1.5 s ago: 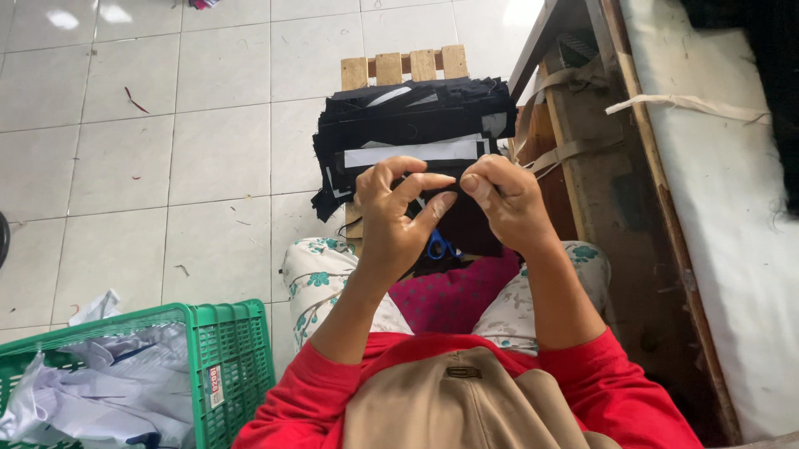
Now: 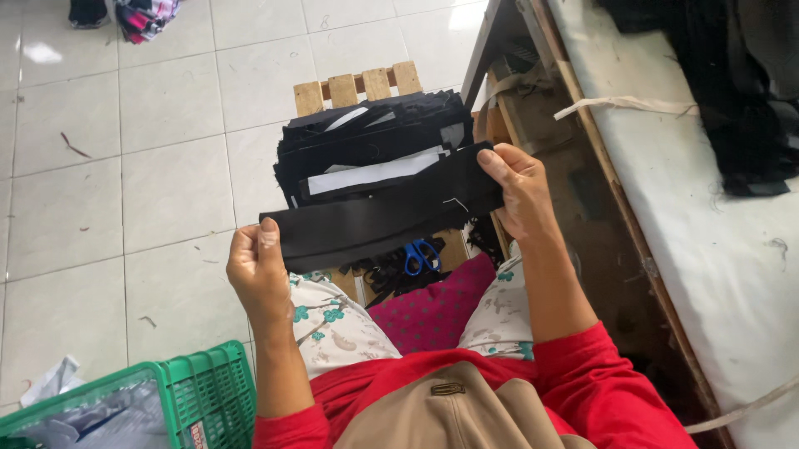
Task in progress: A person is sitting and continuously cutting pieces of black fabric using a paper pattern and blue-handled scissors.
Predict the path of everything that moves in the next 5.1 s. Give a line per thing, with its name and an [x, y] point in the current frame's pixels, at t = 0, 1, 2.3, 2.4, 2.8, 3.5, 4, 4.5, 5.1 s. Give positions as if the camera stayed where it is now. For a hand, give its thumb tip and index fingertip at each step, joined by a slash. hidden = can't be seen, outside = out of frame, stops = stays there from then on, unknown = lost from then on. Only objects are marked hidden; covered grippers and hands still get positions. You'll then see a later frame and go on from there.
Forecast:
black fabric collar piece: [381, 216] [426, 163] hidden hidden hidden hidden hidden hidden hidden
black fabric collar piece with white interfacing: [372, 173] [372, 173] [372, 173] [372, 173] [372, 173] [379, 186] [339, 159] [344, 238] [349, 246]
blue-handled scissors: [413, 249] [413, 249] [404, 236] [407, 236] [409, 252] [429, 248] [438, 267] [413, 273] [411, 275]
left hand: [266, 234]/[275, 245] [295, 234]/[280, 216] [330, 236]/[328, 226] [334, 223]/[332, 212] [336, 203]/[328, 173] [349, 223]/[341, 221] [332, 169]/[332, 163] [381, 227]/[371, 226] [386, 237]/[368, 233]
right hand: [484, 159]/[480, 161] [510, 145]/[500, 140] [416, 270]/[422, 260] [419, 271]/[427, 257] [431, 282]/[436, 272] [441, 284]/[435, 280] [443, 311]/[443, 310] [422, 322]/[414, 314] [416, 318]/[412, 321]

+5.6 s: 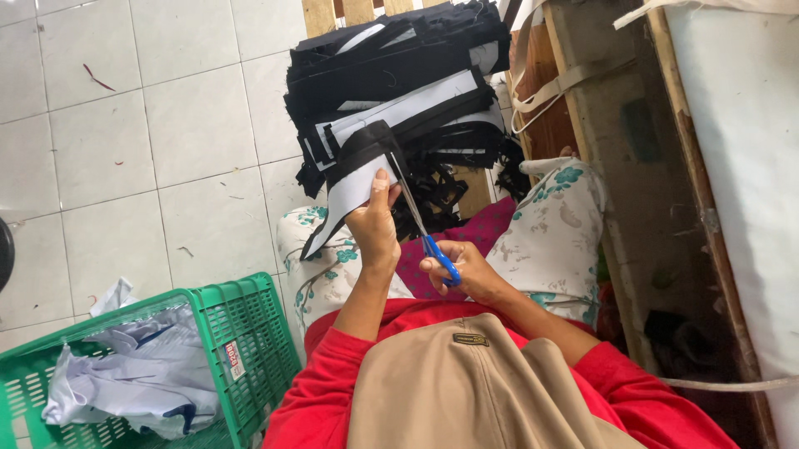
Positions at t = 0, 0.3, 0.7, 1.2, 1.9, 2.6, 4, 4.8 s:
black fabric collar piece with white interfacing: [352, 185] [359, 193] [354, 193] [360, 152] [349, 136] [352, 140] [348, 151] [431, 180]
blue-handled scissors: [421, 227] [423, 224] [420, 225] [412, 186] [405, 183] [402, 173] [410, 173] [474, 105]
left hand: [385, 174]/[371, 173] [399, 183]/[382, 181] [397, 184]/[387, 183] [392, 151]/[392, 158] [383, 145]/[364, 134] [388, 157]/[366, 135] [380, 174]/[359, 147] [424, 282]/[412, 282]
right hand: [419, 270]/[430, 277] [420, 265]/[428, 272] [416, 263]/[428, 275] [403, 220]/[414, 236] [404, 225]/[406, 237] [395, 220]/[405, 236] [401, 214]/[411, 234] [443, 122]/[436, 127]

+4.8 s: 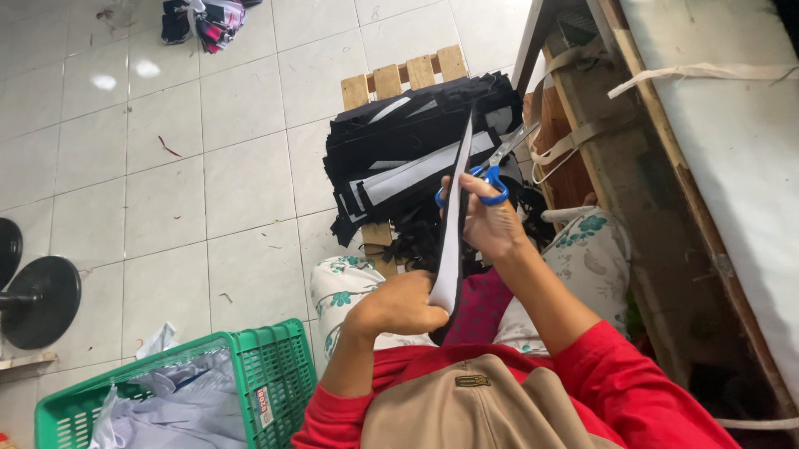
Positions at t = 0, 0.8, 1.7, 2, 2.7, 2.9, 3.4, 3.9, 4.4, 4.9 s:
black fabric collar piece with white interfacing: [452, 231] [411, 225] [338, 185] [346, 181] [350, 195] [350, 195] [368, 202] [365, 204] [371, 207] [374, 209]
blue-handled scissors: [488, 166] [463, 174] [445, 225] [440, 246] [435, 248] [436, 248] [442, 242] stops
left hand: [447, 325]/[437, 325] [397, 239]/[409, 212] [380, 195]/[379, 193] [393, 195]/[382, 187] [389, 200]/[382, 191] [388, 201]/[381, 192] [410, 208]/[404, 202] [405, 208]/[398, 200] [412, 214]/[403, 203] [413, 218]/[403, 206]
right hand: [461, 181]/[456, 185] [428, 231]/[430, 214] [442, 281]/[442, 266] [442, 298]/[441, 285] [435, 297]/[440, 297] [434, 298]/[444, 300] [440, 290]/[443, 290] [438, 288]/[450, 295] [456, 303]/[436, 296] [445, 296]/[444, 295]

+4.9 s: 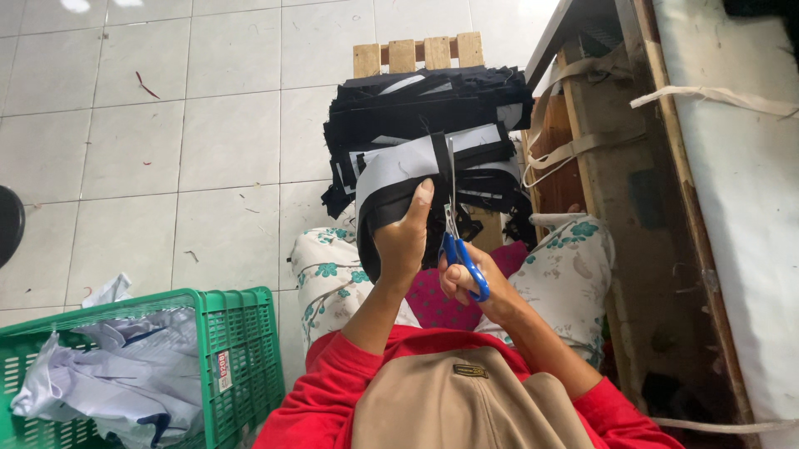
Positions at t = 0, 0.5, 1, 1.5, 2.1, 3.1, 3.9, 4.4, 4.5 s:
black fabric collar piece with white interfacing: [390, 176] [391, 184] [402, 188] [405, 191] [412, 173] [439, 226] [407, 213] [407, 204] [411, 194]
blue-handled scissors: [451, 227] [453, 232] [459, 234] [470, 222] [449, 221] [419, 190] stops
left hand: [428, 191]/[420, 177] [440, 197]/[424, 192] [442, 205]/[438, 197] [441, 207]/[436, 197] [442, 205]/[435, 199] [411, 220]/[399, 220] [376, 199]/[376, 202] [408, 198]/[377, 189] [421, 203]/[385, 190]
right hand: [444, 276]/[439, 276] [442, 271]/[448, 282] [443, 269]/[449, 282] [450, 255]/[460, 273] [450, 237]/[458, 225] [451, 238]/[445, 237] [466, 270]/[454, 250] [437, 236]/[441, 207] [430, 226]/[435, 208]

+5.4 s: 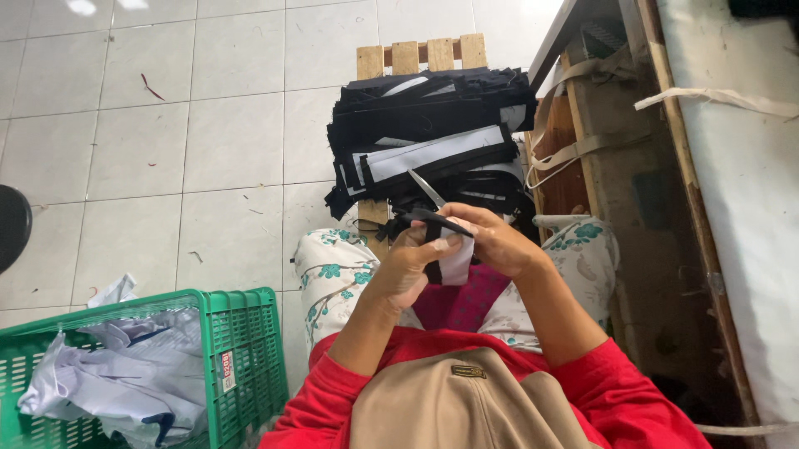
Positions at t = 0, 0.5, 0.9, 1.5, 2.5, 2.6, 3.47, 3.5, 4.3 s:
black fabric collar piece with white interfacing: [449, 249] [445, 253] [454, 199] [465, 239] [447, 228] [453, 225] [414, 203] [415, 202] [428, 209]
left hand: [467, 244]/[464, 236] [441, 239]/[439, 232] [426, 216]/[422, 210] [469, 233]/[461, 213] [440, 230]/[426, 222] [443, 236]/[432, 220] [459, 239]/[471, 226] [447, 231]/[449, 217] [415, 186]/[374, 144]
right hand: [448, 221]/[434, 226] [447, 219]/[452, 228] [435, 235]/[450, 245] [475, 225]/[474, 198] [471, 222]/[467, 216] [473, 221]/[474, 216] [481, 204]/[474, 209] [477, 207]/[469, 210] [428, 255]/[445, 206]

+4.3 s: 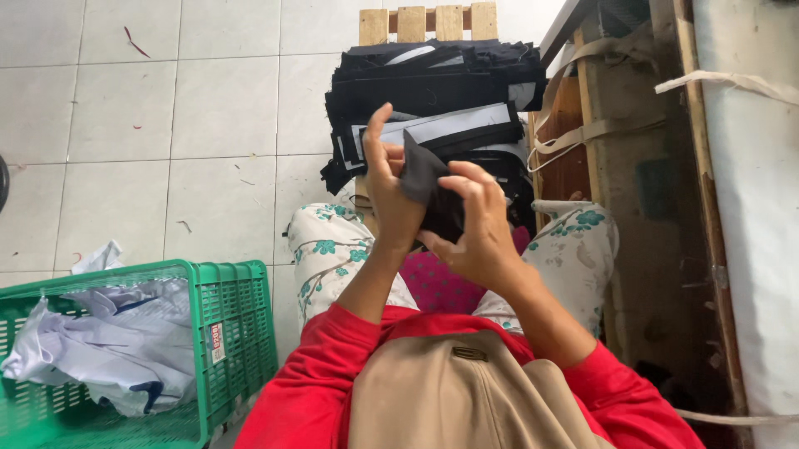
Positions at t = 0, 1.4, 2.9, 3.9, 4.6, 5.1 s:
black fabric collar piece with white interfacing: [431, 187] [467, 215] [467, 227] [452, 172] [444, 190] hidden
left hand: [418, 162]/[378, 114] [469, 217]/[472, 201] [475, 208]/[471, 187] [344, 164]/[343, 157] [315, 177]/[302, 181] [337, 181]/[331, 170]
right hand: [427, 236]/[450, 185] [489, 157]/[485, 173] [481, 187]/[472, 219] [563, 167]/[561, 151] [558, 192]/[558, 172] unknown

